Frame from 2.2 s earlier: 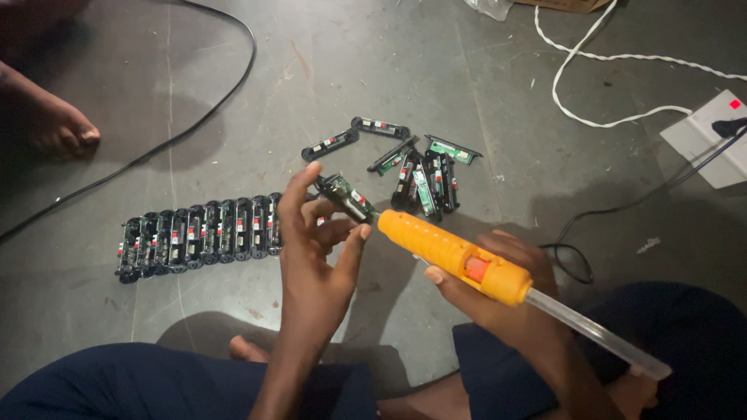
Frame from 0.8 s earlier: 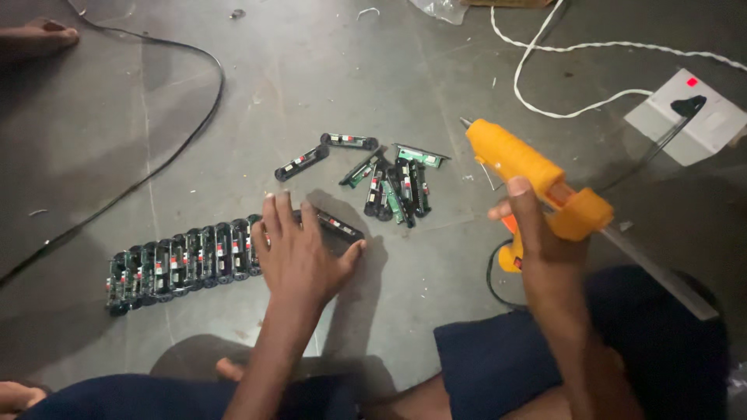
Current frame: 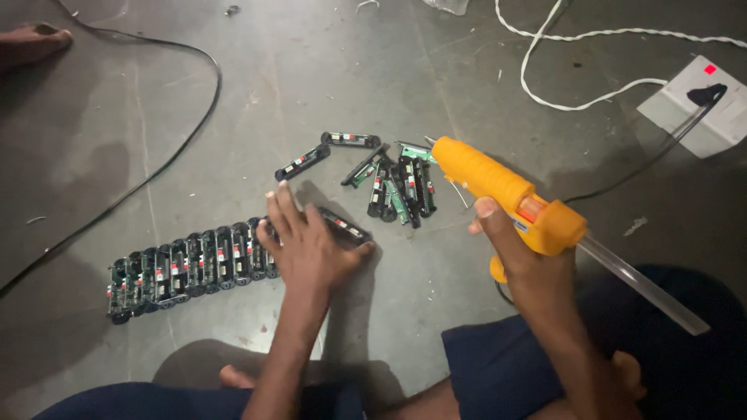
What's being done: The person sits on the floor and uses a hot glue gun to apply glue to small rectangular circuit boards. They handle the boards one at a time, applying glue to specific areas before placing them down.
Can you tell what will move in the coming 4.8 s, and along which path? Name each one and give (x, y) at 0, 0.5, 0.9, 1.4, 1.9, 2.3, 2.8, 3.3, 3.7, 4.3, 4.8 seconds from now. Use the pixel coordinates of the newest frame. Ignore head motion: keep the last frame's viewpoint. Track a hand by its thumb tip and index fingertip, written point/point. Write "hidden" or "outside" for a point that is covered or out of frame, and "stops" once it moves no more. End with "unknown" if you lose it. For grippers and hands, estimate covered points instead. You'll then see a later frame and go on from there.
yellow hot glue gun: (509, 197) (488, 196) (456, 213) (474, 206) (489, 199) (489, 201) (469, 208) (480, 205) (481, 203) (470, 209) (486, 197)
small green circuit board with black faceplate: (342, 225) (384, 240) (371, 238) (383, 242) (393, 235) (390, 237) (384, 265) (411, 279) (408, 292) (416, 298) (427, 279)
left hand: (371, 247)/(306, 206) (426, 274)/(349, 197) (423, 274)/(339, 193) (347, 236)/(335, 195) (311, 226)/(320, 214) (325, 231)/(330, 214) (355, 239)/(374, 239) (387, 275)/(402, 270) (391, 310)/(411, 257) (418, 341)/(412, 247) (433, 328)/(431, 223)
right hand: (481, 205)/(482, 198) (445, 222)/(458, 211) (420, 245)/(428, 231) (435, 239)/(446, 231) (451, 228)/(460, 216) (449, 227)/(459, 216) (438, 237)/(442, 229) (447, 229)/(448, 221) (450, 237)/(452, 233) (443, 249)/(441, 232) (456, 224)/(454, 215)

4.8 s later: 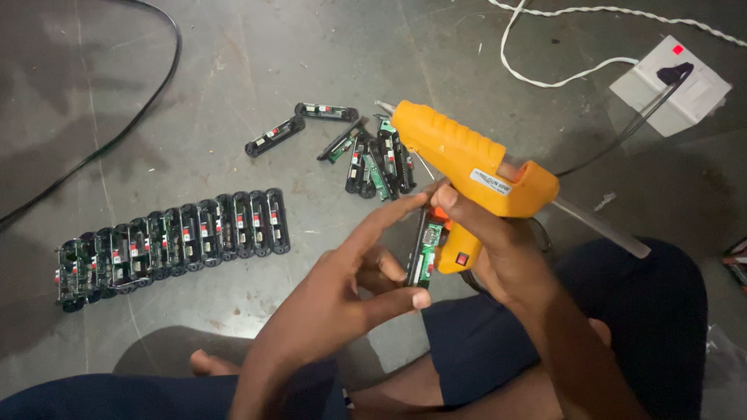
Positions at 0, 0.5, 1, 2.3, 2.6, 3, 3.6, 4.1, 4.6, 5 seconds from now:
yellow hot glue gun: (476, 169) (471, 169) (473, 167) (411, 239) (407, 240) (402, 242) (405, 241) (409, 236) (415, 232) (522, 177)
small green circuit board with black faceplate: (425, 249) (423, 248) (321, 212) (278, 187) (280, 187) stops
left hand: (422, 303)/(420, 196) (423, 297)/(417, 198) (315, 219)/(290, 165) (280, 196)/(253, 177) (285, 196)/(255, 174) (287, 196)/(255, 172) (289, 194)/(256, 170) (291, 195)/(256, 166) (289, 196)/(254, 165) (282, 195)/(260, 171)
right hand: (445, 197)/(442, 189) (445, 199)/(442, 186) (447, 187)/(441, 173) (392, 270)/(405, 250) (389, 270)/(401, 252) (382, 267)/(400, 258) (384, 267)/(400, 249) (386, 261)/(402, 236) (394, 259)/(407, 237) (555, 185)/(500, 229)

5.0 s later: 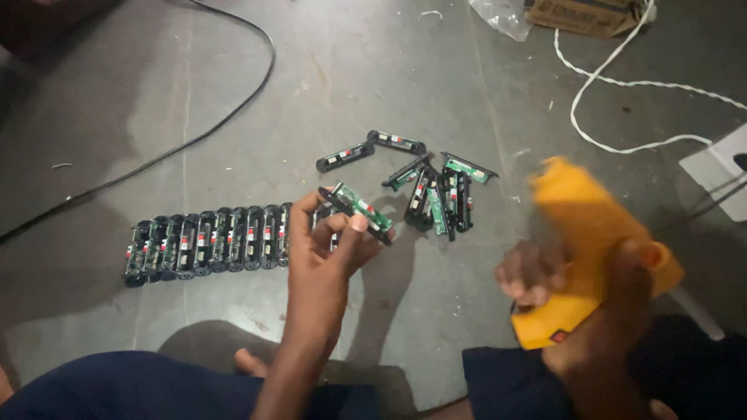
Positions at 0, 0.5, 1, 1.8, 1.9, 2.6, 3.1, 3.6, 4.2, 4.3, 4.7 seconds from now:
yellow hot glue gun: (593, 239) (522, 256) (481, 269) (480, 273) (478, 273) (483, 269) (483, 270) (483, 268) (624, 218) (575, 225) (595, 225)
small green circuit board with black faceplate: (358, 212) (384, 232) (404, 247) (405, 251) (405, 251) (406, 251) (405, 252) (403, 250) (384, 241) stops
left hand: (358, 220)/(337, 194) (380, 238)/(367, 211) (407, 253)/(387, 217) (408, 260)/(389, 221) (408, 259)/(389, 221) (408, 258)/(390, 223) (406, 257)/(390, 226) (403, 256)/(389, 225) (384, 249)/(371, 219) (381, 247)/(369, 219) (380, 245)/(367, 219)
right hand: (628, 252)/(564, 284) (504, 271)/(490, 276) (462, 295)/(468, 285) (456, 297)/(472, 281) (456, 296)/(472, 283) (459, 291)/(474, 282) (459, 291)/(479, 285) (463, 293)/(482, 285) (666, 234)/(590, 254) (566, 230)/(550, 240) (622, 225)/(559, 258)

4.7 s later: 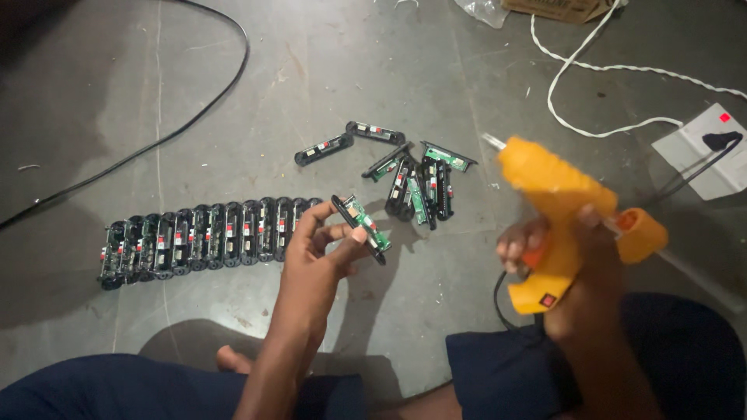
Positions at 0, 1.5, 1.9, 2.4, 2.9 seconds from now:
yellow hot glue gun: (572, 207) (554, 206) (596, 198) stops
left hand: (361, 234)/(349, 209) (359, 229)/(344, 203) (368, 231)/(350, 193) (356, 229)/(369, 204) (355, 231)/(377, 213)
right hand: (598, 205)/(538, 240) (578, 207)/(532, 234) (638, 199)/(568, 224) (631, 200)/(561, 227) (632, 200)/(561, 227)

